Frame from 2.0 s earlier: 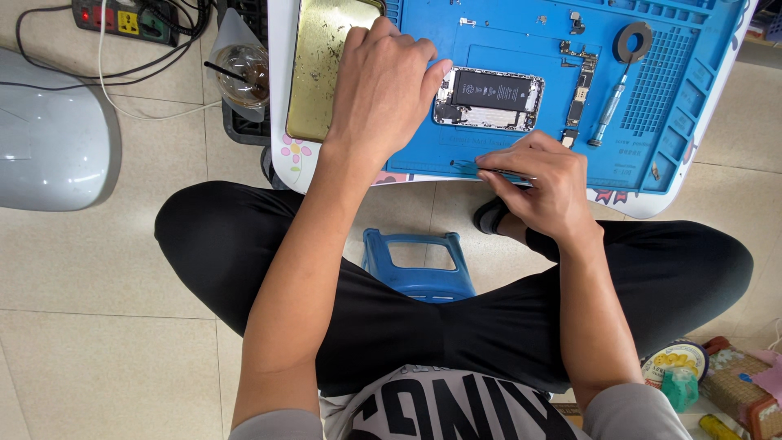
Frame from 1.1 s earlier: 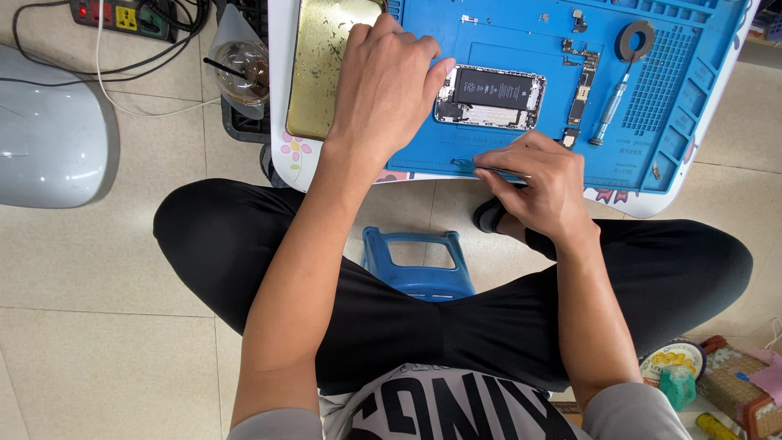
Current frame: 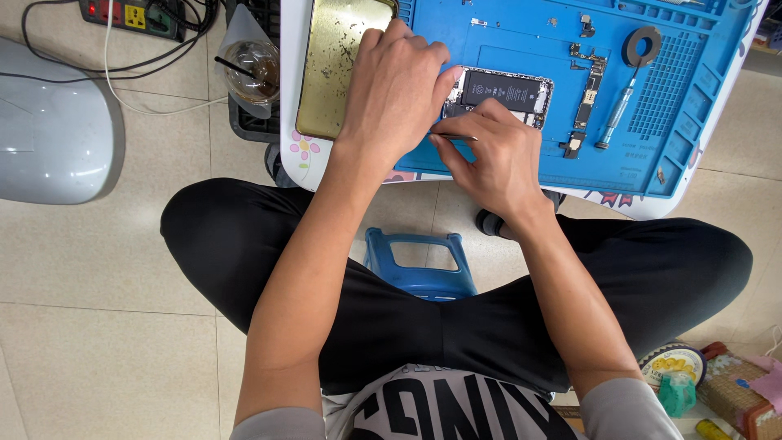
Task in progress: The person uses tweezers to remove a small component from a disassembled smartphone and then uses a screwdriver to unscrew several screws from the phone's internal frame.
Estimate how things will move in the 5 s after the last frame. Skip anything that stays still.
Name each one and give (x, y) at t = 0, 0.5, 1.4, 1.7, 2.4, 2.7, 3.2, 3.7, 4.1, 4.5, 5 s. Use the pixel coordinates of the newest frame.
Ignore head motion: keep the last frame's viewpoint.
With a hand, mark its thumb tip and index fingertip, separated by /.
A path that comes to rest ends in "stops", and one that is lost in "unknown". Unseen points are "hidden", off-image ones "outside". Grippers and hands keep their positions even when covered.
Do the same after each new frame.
opened white smartphone with black battery: (497, 98) (497, 98) (497, 98) (497, 98) (497, 98) (497, 98) (497, 98) (497, 98) (497, 98) (503, 97) (519, 95)
metal tweezers: (455, 136) (444, 136) (447, 132) (446, 135) (449, 133) (449, 133) (448, 137) (454, 133) (464, 138) (586, 122) (724, 100)
left hand: (459, 69)/(434, 73) (420, 89)/(438, 70) (406, 96)/(434, 71) (409, 90)/(433, 70) (410, 91)/(434, 65) (410, 92)/(435, 64) (406, 81)/(434, 68) (409, 76)/(434, 68) (423, 94)/(435, 64) (466, 119)/(473, 57) (479, 130)/(517, 76)
right hand: (436, 132)/(435, 131) (429, 133)/(431, 127) (430, 132)/(431, 125) (428, 133)/(430, 127) (433, 132)/(435, 127) (432, 131)/(433, 127) (429, 135)/(431, 130) (434, 133)/(438, 127) (443, 133)/(446, 131) (557, 114)/(560, 103) (725, 96)/(733, 75)

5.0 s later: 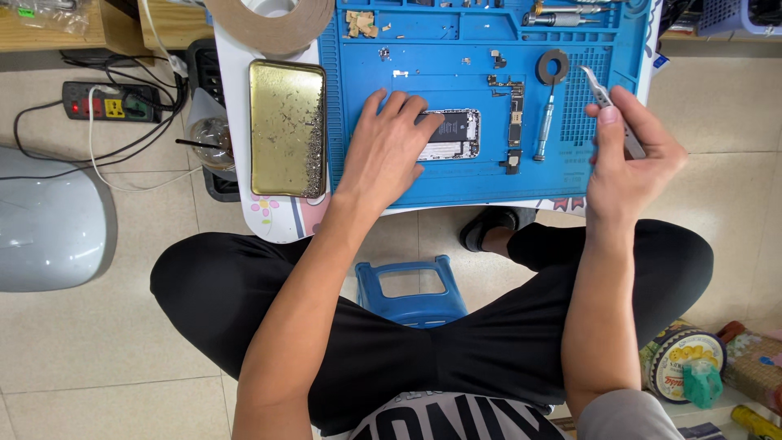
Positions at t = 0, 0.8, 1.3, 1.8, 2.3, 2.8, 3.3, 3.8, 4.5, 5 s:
opened white smartphone with black battery: (437, 134) (450, 140) (456, 146) (452, 162) (443, 147) stops
metal tweezers: (611, 110) (630, 62) (608, 69) (608, 79) stops
light blue precision screwdriver: (545, 125) (545, 125) (545, 125) (545, 125) (566, 123) (561, 112) (561, 112) (559, 99) (562, 103) (561, 97)
left hand: (417, 167)/(436, 117) (422, 159)/(447, 113) (450, 151)/(447, 137) (444, 164)/(452, 122) (438, 147)/(431, 109) (445, 157)/(429, 117) (447, 163)/(428, 125) stops
right hand: (608, 107)/(613, 87) (620, 70)/(627, 55) (599, 79)/(606, 64) (555, 115)/(555, 120) (571, 122)/(572, 128) (561, 113)/(565, 94) (553, 105)/(562, 89) (553, 84)/(562, 72) (558, 93)/(566, 73) (545, 74)/(562, 77)

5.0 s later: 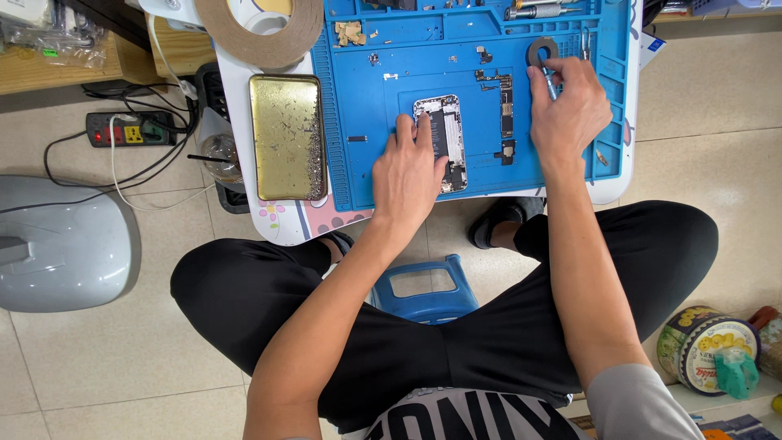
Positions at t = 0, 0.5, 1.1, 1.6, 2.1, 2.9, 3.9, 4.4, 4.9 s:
light blue precision screwdriver: (551, 86) (547, 84) (554, 89) (557, 89) (589, 88) (586, 148) (492, 178) stops
left hand: (446, 159)/(422, 119) (446, 158)/(421, 117) (445, 159)/(422, 119) (446, 159)/(422, 118) (444, 155)/(422, 118) (435, 161)/(421, 119) (446, 180)/(419, 119) stops
right hand: (533, 65)/(549, 66) (536, 67)/(545, 63) (540, 74)/(541, 66) (544, 73)/(543, 71) (575, 68)/(571, 72) (561, 139)/(591, 128) (474, 179)/(485, 173) stops

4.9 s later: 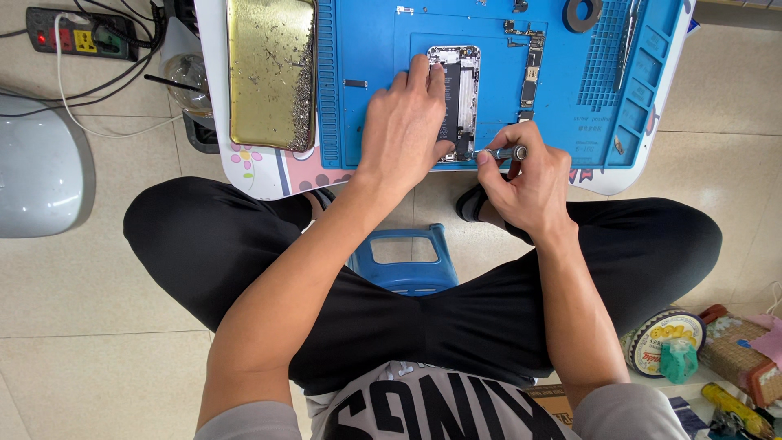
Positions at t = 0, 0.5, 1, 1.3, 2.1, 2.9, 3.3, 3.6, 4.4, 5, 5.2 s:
light blue precision screwdriver: (503, 153) (500, 155) (498, 156) (491, 162) (456, 144) (472, 150) stops
left hand: (451, 146)/(432, 70) (443, 174)/(435, 67) (435, 172)/(441, 77) (437, 167)/(439, 76) (439, 166)/(439, 75) stops
right hand: (485, 152)/(499, 146) (483, 153)/(494, 150) (476, 153)/(485, 152) (475, 160)/(482, 157) (461, 148)/(472, 149) (465, 149)/(482, 148) (470, 147)/(484, 140) (474, 146)/(483, 138) (474, 148)/(480, 144) (471, 158)/(480, 144) (469, 149)/(483, 148)

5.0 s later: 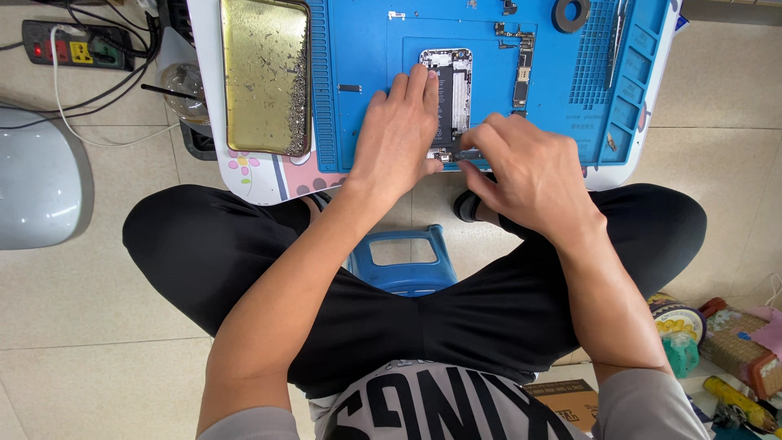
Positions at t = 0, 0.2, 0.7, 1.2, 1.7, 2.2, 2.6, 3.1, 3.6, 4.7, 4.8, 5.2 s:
opened white smartphone with black battery: (445, 105) (443, 105) (446, 106) (446, 106) (444, 106) (444, 107) (444, 108) (444, 106) (447, 107) (445, 109) (445, 109) (424, 76)
light blue precision screwdriver: (468, 154) (468, 150) hidden hidden hidden (464, 156) (469, 155) (470, 151) (469, 153) (465, 156) (464, 156) (484, 104)
left hand: (438, 165)/(429, 72) (438, 164)/(428, 69) (440, 166)/(425, 83) (436, 162)/(422, 90) (438, 166)/(423, 88) (439, 165)/(423, 94) (439, 164)/(420, 91) (439, 164)/(422, 86) (444, 170)/(470, 60) (443, 71)/(445, 48) (442, 65)/(449, 47) (390, 44)/(393, 31)
right hand: (465, 157)/(473, 143) (462, 149)/(476, 147) (459, 163)/(467, 164) (481, 160)/(470, 172) (469, 156)/(453, 157) (471, 157)/(467, 147) (457, 158)/(469, 142) (472, 149)/(471, 141) (471, 152)/(471, 148) (470, 152)/(479, 155) (469, 152)/(480, 156) (480, 102)/(482, 89)

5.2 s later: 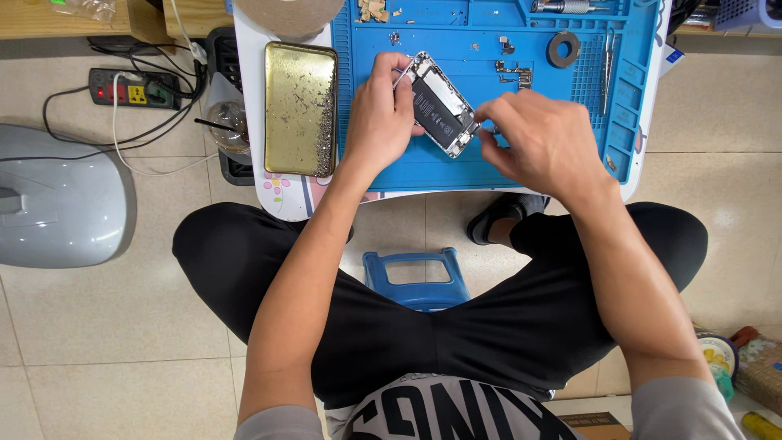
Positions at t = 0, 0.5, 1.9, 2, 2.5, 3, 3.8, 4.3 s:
opened white smartphone with black battery: (436, 105) (431, 88) (441, 98) stops
light blue precision screwdriver: (489, 127) (499, 81) (507, 85) (508, 86) stops
left hand: (406, 79)/(409, 69) (394, 99)/(400, 63) (400, 89)/(399, 59) (399, 90)/(401, 62) (397, 94)/(397, 68) (388, 89)/(386, 92) (455, 127)/(461, 85) (461, 126)/(464, 79)
right hand: (485, 126)/(486, 115) (490, 79)/(495, 61) (493, 86)/(505, 75) (492, 88)/(506, 73) (497, 87)/(508, 75) (495, 75)/(509, 63) (497, 76)/(507, 69) (499, 79)/(504, 70)

